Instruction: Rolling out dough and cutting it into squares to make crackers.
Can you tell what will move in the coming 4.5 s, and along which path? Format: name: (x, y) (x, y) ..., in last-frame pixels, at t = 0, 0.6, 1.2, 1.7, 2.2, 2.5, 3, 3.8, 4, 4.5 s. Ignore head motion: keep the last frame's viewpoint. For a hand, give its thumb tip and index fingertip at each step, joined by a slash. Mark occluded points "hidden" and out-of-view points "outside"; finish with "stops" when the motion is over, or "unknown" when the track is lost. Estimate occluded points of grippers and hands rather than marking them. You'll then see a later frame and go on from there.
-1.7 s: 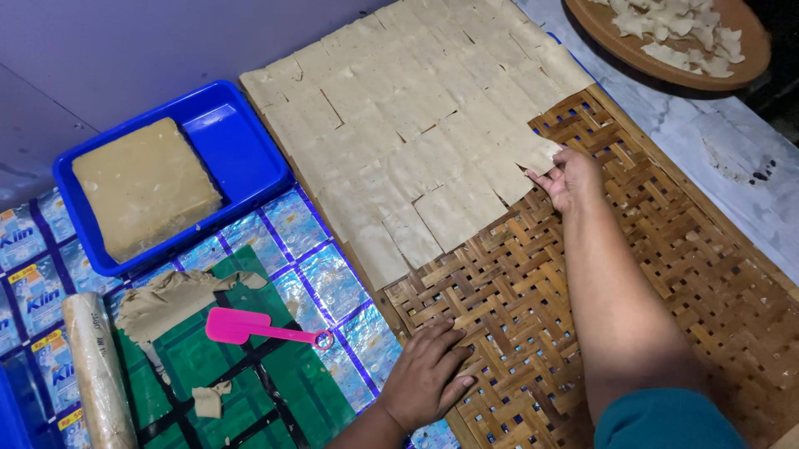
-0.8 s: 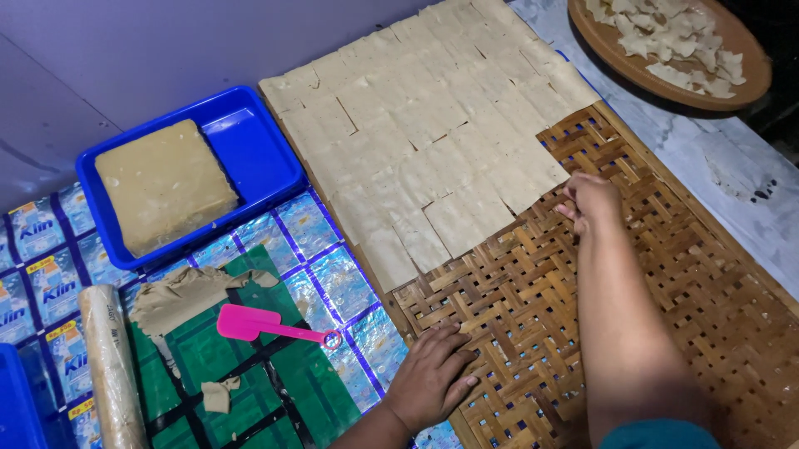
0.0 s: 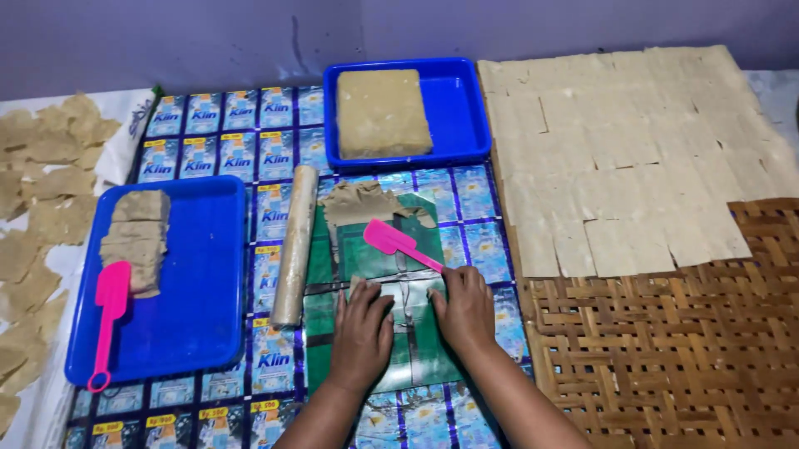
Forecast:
plastic-wrapped rolling pin: (296, 246) (296, 246) (296, 246) (296, 246) (284, 240) (323, 256) (360, 208) (361, 217) (362, 220) (362, 226)
pink plastic spatula: (407, 248) (428, 278) (416, 289) (416, 289) (412, 311) (402, 366) stops
ragged piece of dough: (362, 203) (362, 203) (360, 194) (351, 199) (339, 206) (339, 206) (361, 217) (360, 206) stops
left hand: (393, 321)/(392, 299) (332, 275)/(329, 246) (348, 210)/(338, 179) (341, 213)/(333, 181) (294, 257)/(265, 224) (327, 264)/(327, 223) (343, 200)/(320, 193) (329, 203)/(319, 205) stops
right hand: (436, 294)/(445, 275) (445, 288)/(448, 283) (385, 213)/(387, 190) (387, 215)/(394, 194) (403, 286)/(415, 282) (364, 248)/(373, 206) (385, 189)/(400, 189) (388, 192)/(399, 196) (389, 195)/(400, 199) (391, 206)/(401, 210)

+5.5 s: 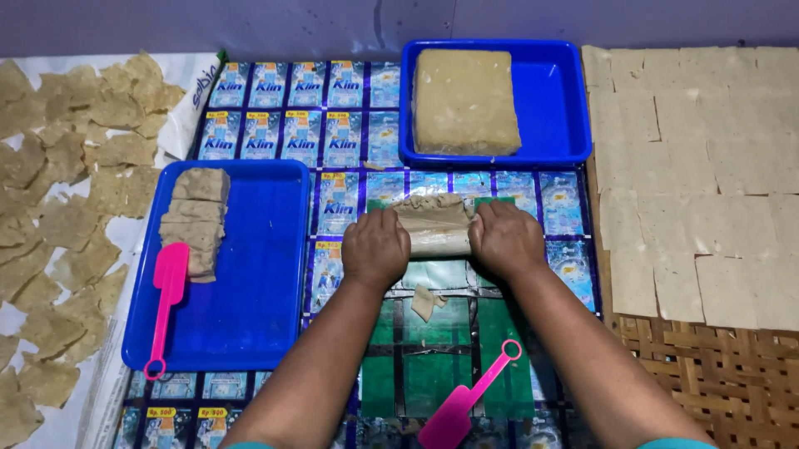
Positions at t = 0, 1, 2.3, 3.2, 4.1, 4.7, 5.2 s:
plastic-wrapped rolling pin: (437, 242) (437, 236) (431, 215) (427, 268) (427, 221) (423, 232) (426, 234)
left hand: (400, 229)/(394, 230) (399, 223)/(388, 195) (386, 171)/(378, 139) (400, 287)/(388, 250) (387, 196)/(382, 204) (382, 205)/(378, 215) (379, 207)/(377, 203)
right hand: (475, 223)/(483, 224) (474, 218)/(481, 186) (465, 167)/(475, 126) (456, 280)/(465, 232) (470, 193)/(480, 204) (468, 209)/(479, 217) (470, 212)/(479, 204)

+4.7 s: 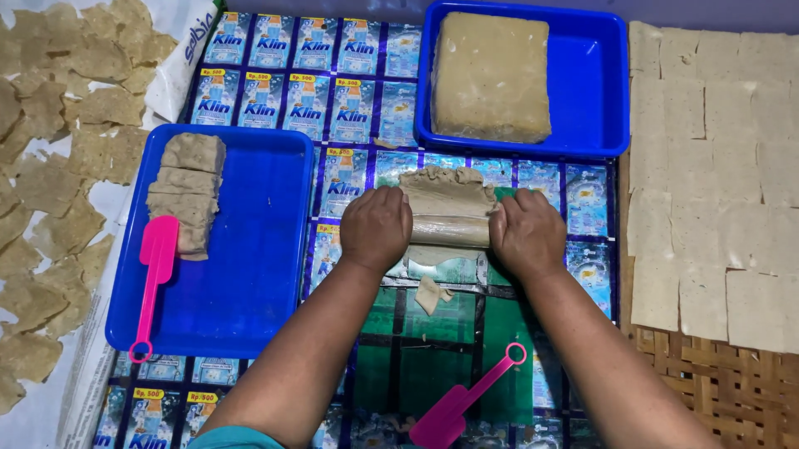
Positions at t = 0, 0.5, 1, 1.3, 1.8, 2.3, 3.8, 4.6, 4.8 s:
plastic-wrapped rolling pin: (447, 231) (448, 232) (444, 247) (445, 259) (446, 223) (447, 193) (444, 240) (444, 177) (442, 185)
left hand: (405, 198)/(399, 208) (400, 199)/(397, 193) (395, 225)/(391, 194) (397, 248)/(392, 217) (397, 179)/(394, 151) (399, 130)/(387, 103) (408, 230)/(398, 200) (402, 128)/(387, 100) (403, 154)/(395, 121)
right hand: (496, 208)/(507, 218) (496, 211)/(506, 203) (492, 232)/(498, 192) (493, 260)/(503, 217) (493, 197)/(495, 154) (492, 142)/(508, 101) (475, 239)/(502, 202) (475, 121)/(495, 79) (472, 151)/(489, 111)

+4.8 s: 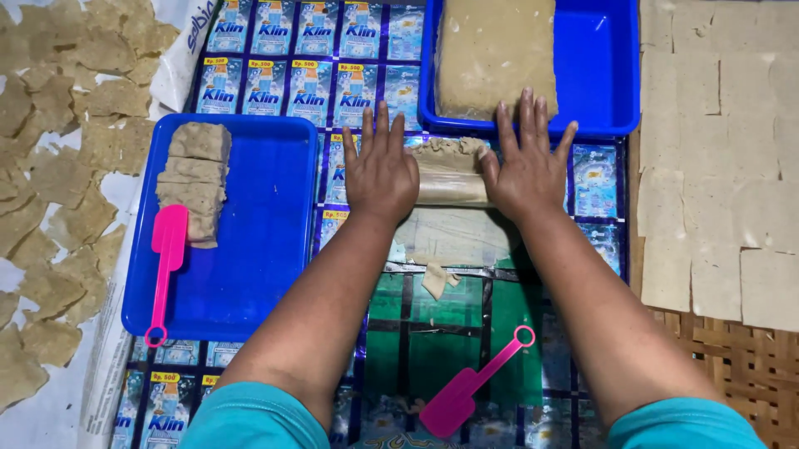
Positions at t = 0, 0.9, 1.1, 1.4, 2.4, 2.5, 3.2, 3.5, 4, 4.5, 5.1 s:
plastic-wrapped rolling pin: (449, 188) (454, 281) (458, 292) (445, 273) (352, 235) (353, 235) (353, 225) (353, 219) (349, 226) stops
pink plastic spatula: (478, 380) (478, 380) (478, 380) (481, 407) (508, 317) (509, 314) (513, 276) (516, 247) (522, 268) (445, 325) (442, 306)
left hand: (406, 154)/(397, 116) (402, 303)/(395, 265) (410, 302)/(398, 268) (395, 306)/(377, 275) (359, 299)/(354, 273) (358, 299)/(354, 273) (359, 293)/(353, 267) (359, 291)/(354, 264) (358, 295)/(352, 269) stops
right hand: (484, 151)/(505, 104) (485, 327)/(509, 279) (472, 401)/(484, 345) (466, 445)/(469, 424) (501, 314)/(514, 309) (502, 310)/(515, 304) (506, 268)/(519, 265) (508, 237)/(523, 234) (509, 277)/(517, 272) (425, 324)/(443, 314) (425, 299)/(442, 291)

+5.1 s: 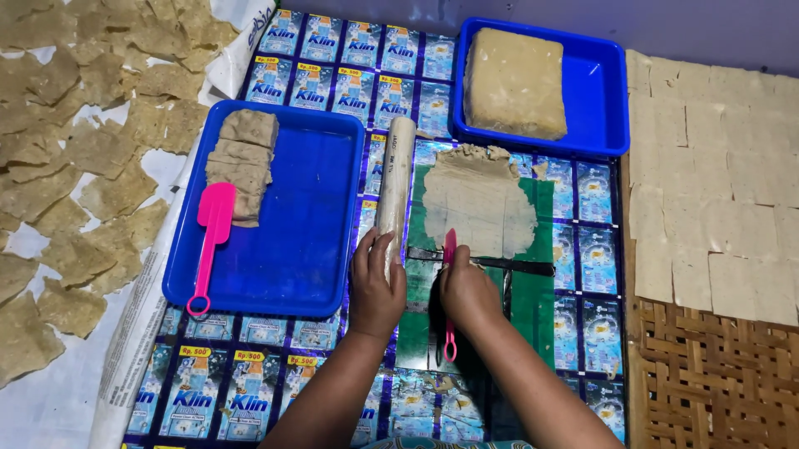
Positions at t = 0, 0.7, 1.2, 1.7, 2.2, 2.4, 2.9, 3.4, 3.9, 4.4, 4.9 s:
pink plastic spatula: (449, 289) (453, 241) (562, 210) (565, 213) (548, 208) (535, 205) (499, 201) (562, 249) (561, 248) (532, 246) (503, 244)
right hand: (447, 269)/(459, 265) (453, 223)/(464, 219) (543, 217)/(540, 210) (540, 219)/(542, 215) (522, 214)/(522, 210) (511, 211)/(510, 207) (480, 209)/(477, 206) (540, 253)/(537, 248) (536, 253)/(536, 251) (511, 250)/(510, 250) (481, 247)/(485, 245)

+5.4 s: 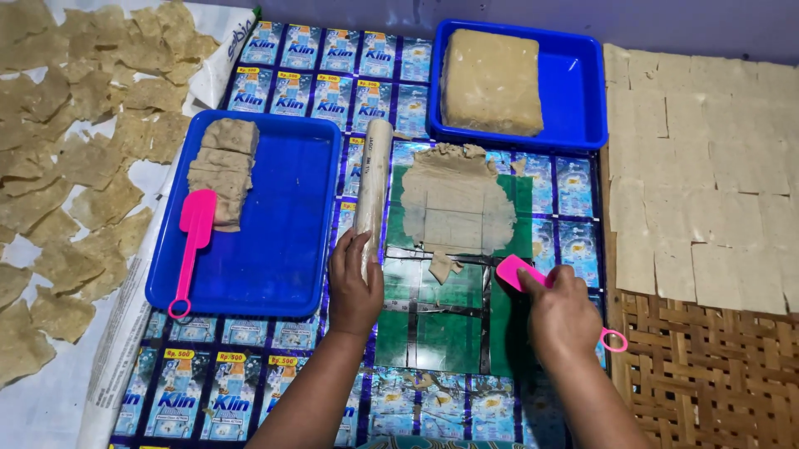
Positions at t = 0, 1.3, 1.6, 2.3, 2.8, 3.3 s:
pink plastic spatula: (552, 297) (524, 291) (503, 294) (532, 284) (520, 254) (522, 260)
thin dough square: (453, 229) (453, 229) (453, 229) (453, 229) (453, 210) (435, 212)
left hand: (373, 259)/(371, 234) (373, 259)/(372, 234) (373, 258)/(372, 234) (385, 260)/(387, 240) (469, 246)/(463, 225) (434, 208)/(427, 202)
right hand: (537, 293)/(520, 277) (519, 280)/(521, 288) (492, 284)/(497, 290) (526, 282)/(511, 274) (502, 244)/(505, 246) (511, 283)/(513, 253)

